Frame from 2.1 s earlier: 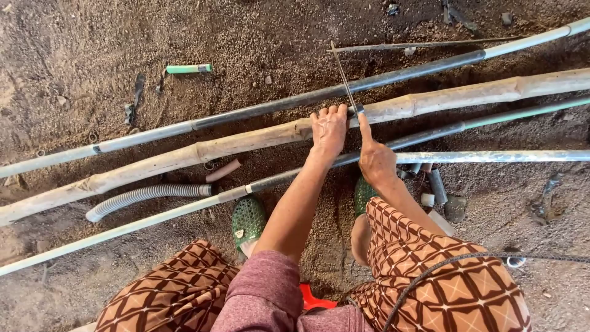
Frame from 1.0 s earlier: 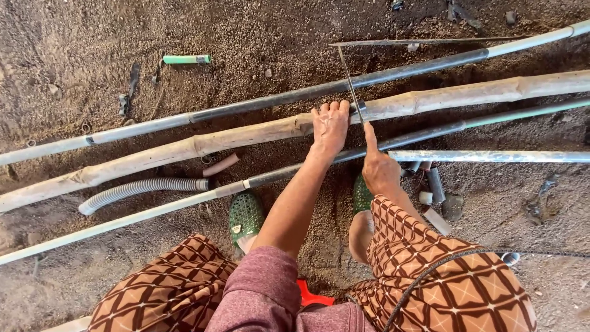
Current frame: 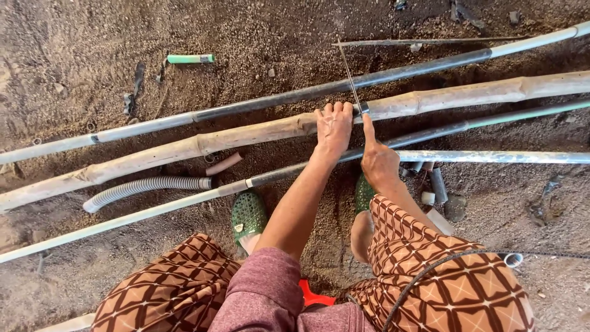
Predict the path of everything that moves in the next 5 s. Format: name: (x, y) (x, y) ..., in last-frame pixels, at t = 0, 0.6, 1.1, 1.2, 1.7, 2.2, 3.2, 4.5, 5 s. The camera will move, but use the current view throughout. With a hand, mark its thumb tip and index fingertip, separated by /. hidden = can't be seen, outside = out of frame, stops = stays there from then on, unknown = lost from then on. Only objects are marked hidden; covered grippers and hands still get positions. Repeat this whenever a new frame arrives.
right hand: (373, 151)/(368, 117) (373, 151)/(369, 118) (375, 157)/(371, 124) (373, 152)/(370, 121) (374, 159)/(376, 144) (372, 144)/(374, 140) (371, 131)/(372, 128) (370, 135)/(369, 134) (371, 142)/(372, 134)

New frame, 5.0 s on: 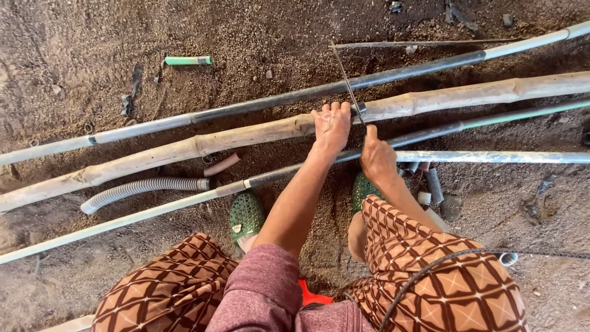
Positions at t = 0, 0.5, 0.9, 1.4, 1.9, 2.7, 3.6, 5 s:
right hand: (368, 141)/(369, 133) (372, 150)/(372, 145) (369, 143)/(368, 138) (368, 149)/(367, 145) (372, 152)/(373, 147) (366, 139)/(365, 138) (367, 140)/(366, 138) (370, 151)/(370, 149)

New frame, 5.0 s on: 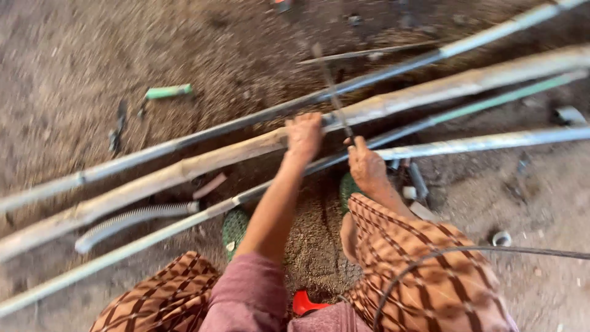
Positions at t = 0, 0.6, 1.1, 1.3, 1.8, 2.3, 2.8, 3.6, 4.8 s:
small hacksaw with black handle: (335, 100) (482, 121) (441, 81) (428, 68) (399, 39) (337, 79) (332, 80) (338, 89) (344, 77)
short dark gray pipe piece: (326, 120) hidden hidden hidden (326, 87) (333, 103) stops
left hand: (322, 134)/(317, 121) (221, 62)/(216, 74) unknown
right hand: (352, 152)/(352, 150) (488, 154)/(491, 140) outside unknown

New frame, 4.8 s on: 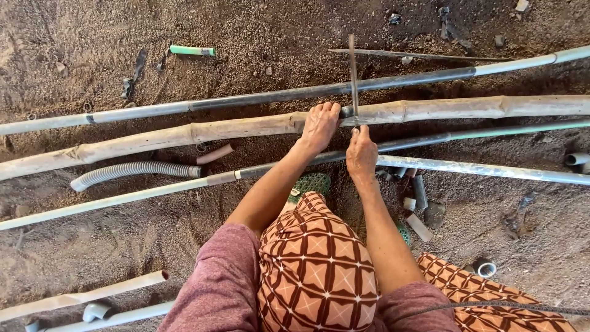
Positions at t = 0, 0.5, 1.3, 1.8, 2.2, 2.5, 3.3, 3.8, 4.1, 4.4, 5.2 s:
small hacksaw with black handle: (355, 88) (346, 92) (345, 89) (346, 86) (346, 90) (348, 100) (347, 100) (349, 95) (347, 92) (347, 94) (347, 97)
right hand: (356, 131)/(353, 135) (350, 133)/(348, 137) (353, 130)/(350, 132) (351, 133)/(349, 134) (351, 132)/(349, 131) (353, 143)/(352, 140) (355, 140)/(354, 138) (357, 134)/(356, 129) (355, 132)/(353, 129) (358, 133)/(355, 129) (358, 137)/(358, 131)

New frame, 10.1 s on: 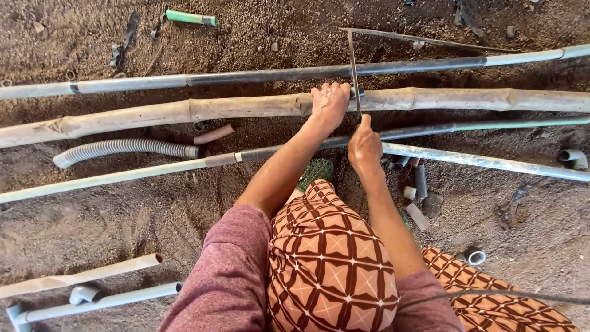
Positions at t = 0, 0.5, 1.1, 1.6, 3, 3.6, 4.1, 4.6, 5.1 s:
small hacksaw with black handle: (355, 78) (354, 72) (356, 81) (355, 81) (355, 78) (355, 78) (375, 61) (355, 79) (354, 74)
right hand: (362, 128)/(359, 125) (361, 121)/(357, 117) (363, 132)/(359, 127) (362, 127)/(360, 124) (362, 123)/(360, 124) (362, 123)/(359, 125) (371, 119)/(368, 112) (364, 126)/(363, 123) (363, 121)/(361, 119)

